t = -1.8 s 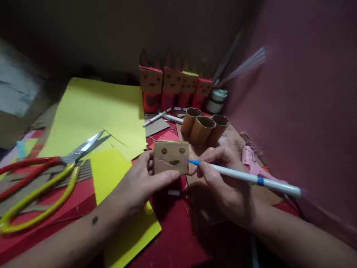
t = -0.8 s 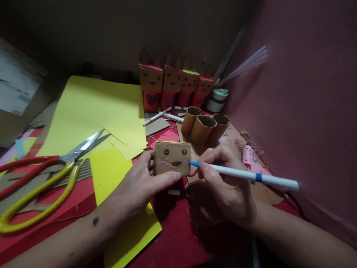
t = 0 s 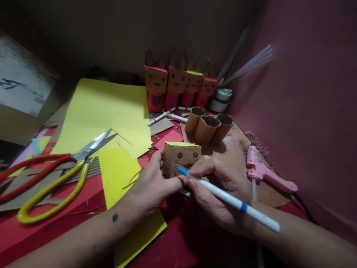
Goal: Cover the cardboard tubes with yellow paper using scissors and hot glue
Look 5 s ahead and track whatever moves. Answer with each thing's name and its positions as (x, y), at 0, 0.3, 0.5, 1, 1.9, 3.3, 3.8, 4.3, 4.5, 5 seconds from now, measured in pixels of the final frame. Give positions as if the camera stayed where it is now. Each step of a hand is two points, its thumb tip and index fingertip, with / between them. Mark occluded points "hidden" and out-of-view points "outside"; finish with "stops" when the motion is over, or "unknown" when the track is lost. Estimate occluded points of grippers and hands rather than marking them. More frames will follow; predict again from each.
cardboard box head with drawn face and yellow top: (182, 159) (182, 159) (182, 159) (183, 159) (182, 159) (182, 148) (179, 147) (176, 152) (173, 157) (178, 158)
white marker with blue tip: (228, 198) (228, 198) (227, 198) (232, 194) (245, 195) (213, 158) (199, 158) (197, 164) (195, 165) (247, 161)
small white cap of the blue marker: (186, 193) (186, 193) (186, 193) (186, 193) (186, 193) (186, 193) (186, 193) (189, 208) (193, 217) (180, 175)
left hand: (191, 178)/(180, 153) (188, 181)/(179, 156) (188, 182)/(180, 156) (190, 180)/(181, 157) (192, 174)/(180, 154) (172, 165)/(164, 138) (186, 193)/(184, 193) (188, 203)/(184, 205) (191, 212)/(187, 214) (178, 173)/(176, 173)
right hand: (191, 183)/(192, 181) (191, 178)/(194, 182) (189, 180)/(192, 182) (194, 176)/(197, 180) (203, 175)/(208, 176) (193, 167)/(200, 136) (187, 163)/(183, 138) (188, 167)/(176, 149) (186, 176)/(177, 153) (235, 146)/(211, 148)

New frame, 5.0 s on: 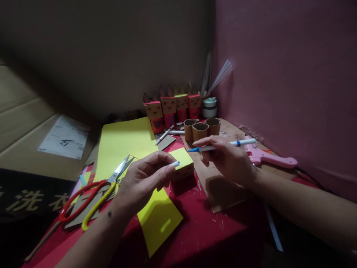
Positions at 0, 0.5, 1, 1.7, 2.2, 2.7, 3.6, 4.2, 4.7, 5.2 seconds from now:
white marker with blue tip: (222, 146) (213, 152) (212, 153) (209, 157) (219, 161) (224, 161) (225, 153) (222, 155) (224, 154) (219, 157)
small white cap of the blue marker: (175, 165) (179, 165) (178, 165) (179, 170) hidden hidden (205, 177) (202, 175) (200, 174) (196, 180)
left hand: (177, 166)/(177, 167) (186, 168)/(185, 170) (183, 167)/(184, 168) (184, 172)/(187, 172) (187, 178)/(194, 171) (188, 181)/(198, 177) (197, 198)/(197, 174) unknown
right hand: (212, 138)/(195, 144) (199, 150)/(201, 154) (198, 153)/(199, 155) (194, 166)/(191, 164) (197, 180)/(187, 188) (198, 171)/(188, 193) (217, 163)/(212, 182) (210, 169)/(204, 183) (209, 164)/(203, 178) (207, 169)/(200, 182)

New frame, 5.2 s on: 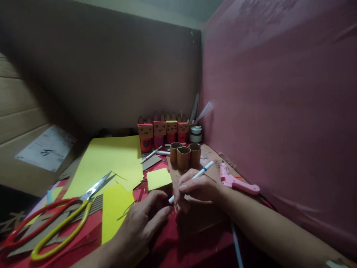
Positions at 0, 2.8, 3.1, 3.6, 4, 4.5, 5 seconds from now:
white marker with blue tip: (193, 179) (181, 211) (200, 189) (194, 187) (195, 191) (182, 188) (182, 188)
small white cap of the blue marker: (172, 199) hidden (189, 169) (190, 170) (189, 171) (187, 168) (187, 168)
white marker with purple tip: (175, 144) (175, 144) (175, 144) (176, 146) (178, 147) (181, 150) (192, 178)
small white cap of the purple marker: (166, 144) (166, 144) (166, 144) (164, 146) (163, 148) (159, 153) (164, 189)
right hand: (182, 190)/(174, 201) (187, 200)/(192, 206) (189, 180)/(194, 188) (195, 184)/(190, 185) (197, 179)/(191, 183) (183, 163)/(180, 152) (179, 172)/(182, 185)

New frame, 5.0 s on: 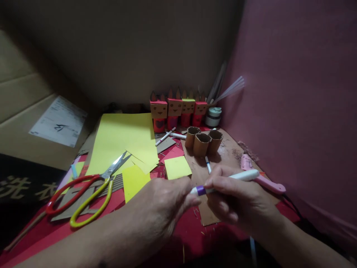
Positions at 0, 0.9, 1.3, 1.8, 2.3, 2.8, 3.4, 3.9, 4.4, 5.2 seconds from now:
white marker with purple tip: (226, 182) (211, 195) (191, 197) (158, 142) (162, 146) (163, 148) (164, 141) (185, 136) (211, 155) (212, 174)
small white cap of the purple marker: (193, 192) hidden hidden hidden hidden hidden hidden hidden (138, 168) (181, 191)
left hand: (196, 193)/(187, 211) outside (128, 210)/(140, 209) (135, 173)/(146, 164) (134, 176)/(146, 165) (135, 175)/(146, 165) (135, 176)/(147, 164) (141, 172)/(154, 162) (142, 172)/(144, 161) (192, 197)/(187, 209)
right hand: (213, 177)/(215, 191) (188, 195)/(187, 193) (169, 197)/(165, 196) (149, 149)/(152, 148) (155, 155)/(157, 154) (156, 156)/(159, 155) (157, 148)/(158, 147) (171, 140)/(171, 142) (202, 152)/(199, 154) (205, 175)/(209, 178)

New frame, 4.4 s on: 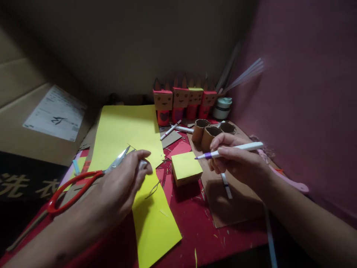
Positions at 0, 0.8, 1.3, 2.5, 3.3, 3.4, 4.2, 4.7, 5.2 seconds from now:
cardboard box head with drawn face and yellow top: (186, 168) (186, 168) (186, 168) (186, 168) (186, 168) (186, 168) (186, 170) (192, 175) (191, 169)
white marker with purple tip: (230, 151) (228, 174) (245, 187) (235, 187) stops
small white cap of the purple marker: (143, 164) (189, 189) (198, 198) (227, 156) (227, 156) (227, 156) (227, 156) hidden hidden
bright yellow paper strip: (153, 216) (153, 216) (153, 216) (153, 215) (146, 263) (144, 260) (128, 169) (134, 168) (134, 168)
left hand: (147, 169)/(150, 157) (207, 200)/(200, 212) (216, 213)/(225, 215) (148, 258)/(154, 233) (123, 248)/(144, 226) (123, 247)/(143, 223) (115, 158)/(126, 152) (189, 185)/(178, 153) (187, 176)/(182, 156)
right hand: (218, 148)/(214, 150) (222, 175)/(227, 178) (241, 195)/(241, 191) unknown

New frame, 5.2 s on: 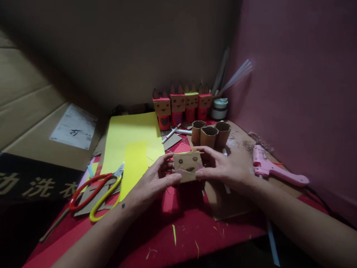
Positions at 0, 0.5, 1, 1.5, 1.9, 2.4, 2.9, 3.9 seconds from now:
cardboard box head with drawn face and yellow top: (187, 166) (187, 166) (194, 158) (212, 148) (206, 160) (210, 160) (211, 164) (211, 164)
brown cardboard tube: (209, 137) (209, 137) (209, 137) (209, 137) (209, 137) (209, 137) (209, 137) (203, 125)
left hand: (183, 172)/(179, 156) (183, 174)/(179, 156) (185, 175)/(188, 169) (142, 212)/(149, 224) (178, 212)/(182, 210) (179, 209)/(182, 205) (161, 166)/(154, 183) (138, 164)/(128, 151)
right hand: (194, 175)/(191, 153) (195, 174)/(192, 154) (202, 162)/(196, 152) (216, 161)/(212, 137) (212, 174)/(208, 148) (221, 174)/(212, 150) (227, 134)/(225, 130) (214, 130)/(211, 133)

